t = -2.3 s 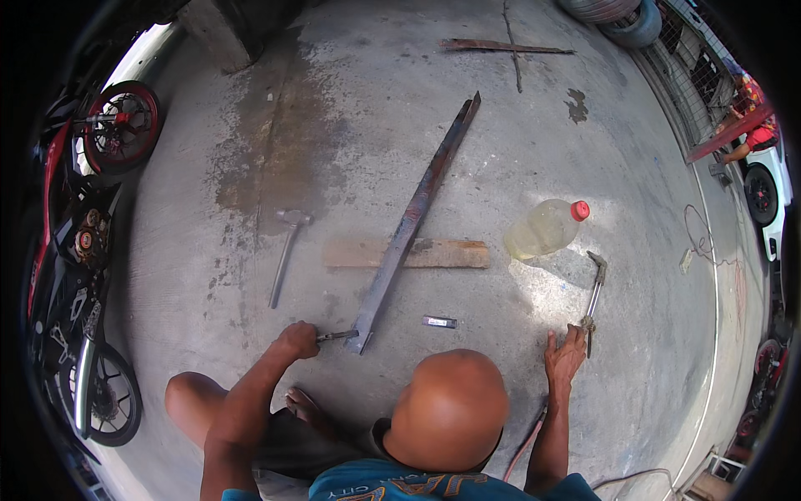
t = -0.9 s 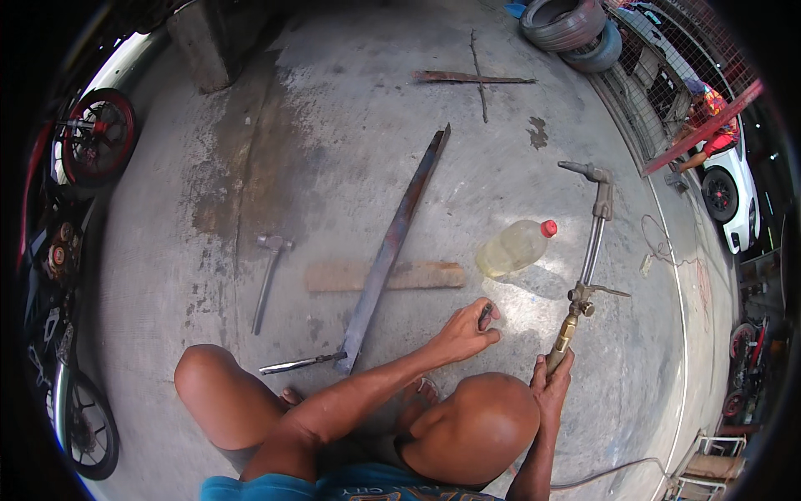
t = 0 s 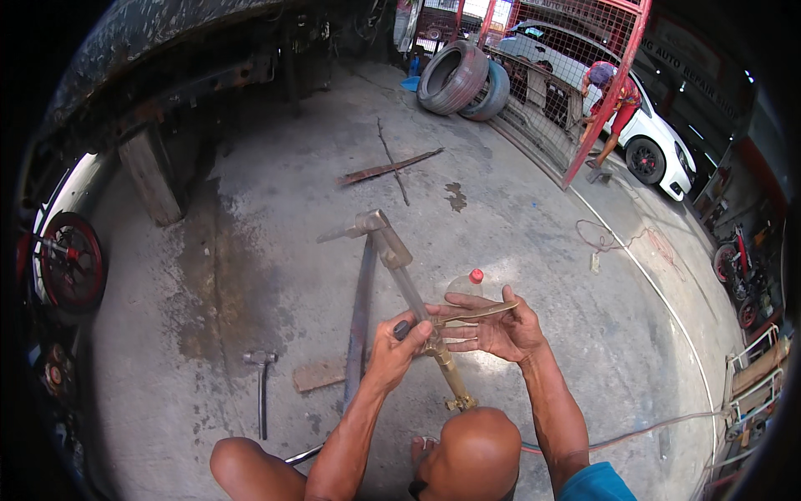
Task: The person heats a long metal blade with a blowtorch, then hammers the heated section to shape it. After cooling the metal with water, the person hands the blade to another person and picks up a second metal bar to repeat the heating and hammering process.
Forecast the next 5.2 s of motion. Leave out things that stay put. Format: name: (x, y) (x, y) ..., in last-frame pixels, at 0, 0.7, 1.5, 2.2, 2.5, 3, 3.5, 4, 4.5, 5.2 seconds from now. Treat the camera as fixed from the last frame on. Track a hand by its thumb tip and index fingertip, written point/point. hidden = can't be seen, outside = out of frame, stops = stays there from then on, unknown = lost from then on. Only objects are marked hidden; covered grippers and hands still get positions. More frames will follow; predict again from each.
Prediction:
brass cutting torch: (425, 328) (425, 334) (439, 241) (437, 278) (430, 298) (423, 302) (425, 303) (424, 305) (434, 288) (432, 276)
small dark lighter: (402, 329) (389, 319) (418, 350) (344, 272) (331, 242) (329, 226) (333, 215) (332, 216) (377, 348) (470, 408)
left hand: (431, 323)/(437, 313) (423, 312)/(434, 306) (445, 340)/(441, 339) (359, 273)/(349, 287) (340, 252)/(330, 255) (336, 239)/(328, 245) (345, 232)/(338, 227) (358, 211)/(325, 229) (403, 343)/(391, 356) (461, 388)/(458, 376)
right hand: (509, 289)/(449, 297) (494, 346)/(435, 389) (487, 240)/(437, 273) (489, 295)/(436, 326) (487, 321)/(431, 351) (483, 329)/(427, 361) (487, 331)/(428, 362) (485, 333)/(428, 363) (484, 312)/(433, 340) (478, 290)/(434, 318)

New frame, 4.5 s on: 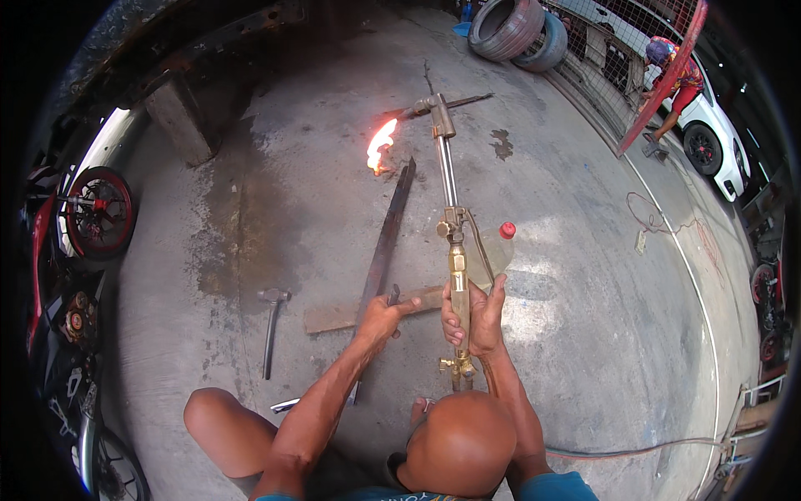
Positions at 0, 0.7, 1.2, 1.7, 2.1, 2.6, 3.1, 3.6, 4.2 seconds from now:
brass cutting torch: (456, 238) (456, 225) (457, 231) (444, 238) (423, 258) (418, 264) (420, 265) (421, 264) (436, 255)
small dark lighter: (393, 296) (478, 379) (489, 375) (428, 338) (422, 350) (426, 350) (427, 348) (422, 348) (409, 287)
left hand: (417, 295)/(404, 308) (471, 356)/(470, 342) (471, 358)/(468, 350) (447, 335)/(448, 346) (439, 342)/(452, 353) (441, 344)/(453, 361) (442, 343)/(452, 362) (435, 341)/(443, 362) (420, 278)/(412, 286)
right hand: (508, 275)/(447, 298) (507, 248)/(453, 272) (507, 256)/(452, 278) (487, 255)/(444, 282) (453, 261)/(435, 295) (445, 265)/(433, 301) (448, 266)/(435, 302) (452, 268)/(431, 302) (474, 275)/(435, 302)

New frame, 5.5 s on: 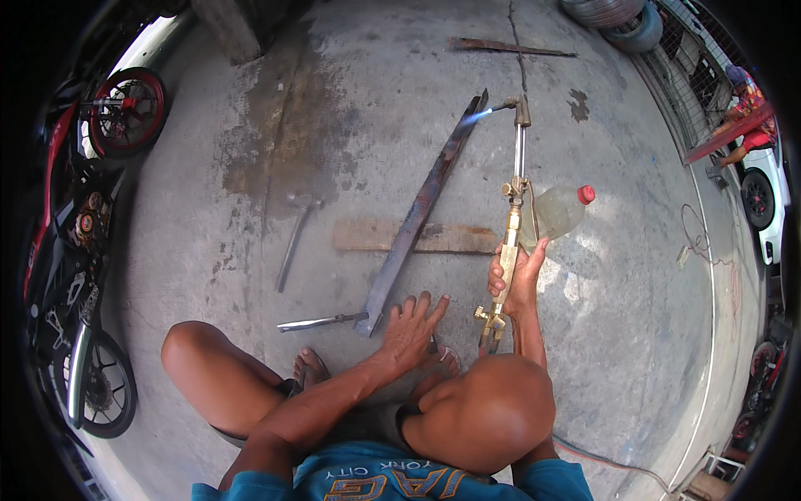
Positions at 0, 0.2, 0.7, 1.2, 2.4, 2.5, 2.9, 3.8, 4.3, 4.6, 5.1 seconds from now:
brass cutting torch: (516, 209) (514, 212) (512, 215) (522, 191) (516, 174) (517, 178) (521, 176) (499, 180) (492, 181) stops
long dark metal blade: (419, 213) (419, 213) (418, 200) (423, 176) (387, 118) (404, 111) (438, 127) (427, 129) (409, 122) (393, 124) (390, 122)
steel locking pliers: (322, 322) (322, 322) (341, 336) (372, 357) (303, 260) (308, 260) (304, 267) (328, 290) (321, 280) (311, 274) (308, 270)
left hand: (430, 342)/(434, 295) (398, 311)/(381, 279) (377, 302)/(366, 294) (394, 253)/(393, 247) (333, 64)/(368, 115) (349, 67)/(371, 117) (389, 74)/(390, 129) (392, 76)/(412, 131) (361, 57)/(400, 121) (340, 57)/(386, 120) (339, 59)/(384, 119)
right hand: (551, 242)/(500, 253) (548, 248)/(497, 257) (546, 253)/(493, 259) (556, 234)/(501, 238) (553, 203)/(499, 211) (553, 205)/(500, 213) (557, 209)/(504, 216) (536, 209)/(484, 219) (530, 209)/(478, 221) stops

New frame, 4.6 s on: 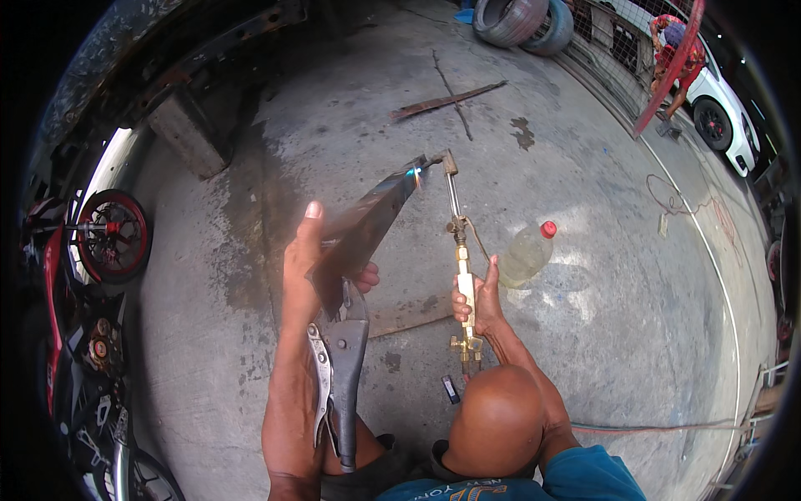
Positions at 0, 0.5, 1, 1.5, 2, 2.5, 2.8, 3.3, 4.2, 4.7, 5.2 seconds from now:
brass cutting torch: (461, 247) (460, 247) (467, 242) (475, 238) (465, 244) (459, 245) stops
long dark metal blade: (365, 228) (363, 227) (376, 225) (384, 223) (376, 226) (355, 230) stops
steel locking pliers: (339, 373) (335, 371) (342, 376) (359, 383) (359, 378) (327, 372) (329, 374) (316, 371) stops
left hand: (309, 198)/(360, 233) (308, 198)/(357, 232) (325, 206)/(365, 234) (357, 214)/(381, 243) (325, 201)/(372, 231) (294, 205)/(348, 234) (294, 204)/(350, 236) (280, 200)/(339, 236) stops

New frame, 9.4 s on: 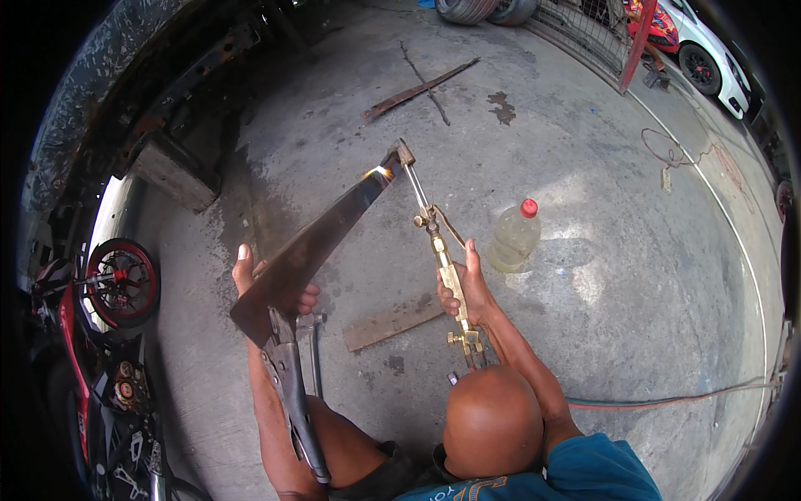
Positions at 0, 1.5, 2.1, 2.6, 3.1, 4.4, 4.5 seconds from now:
right hand: (477, 241)/(443, 280) (486, 250)/(454, 292) (490, 252)/(454, 291) (487, 251)/(455, 293) stops

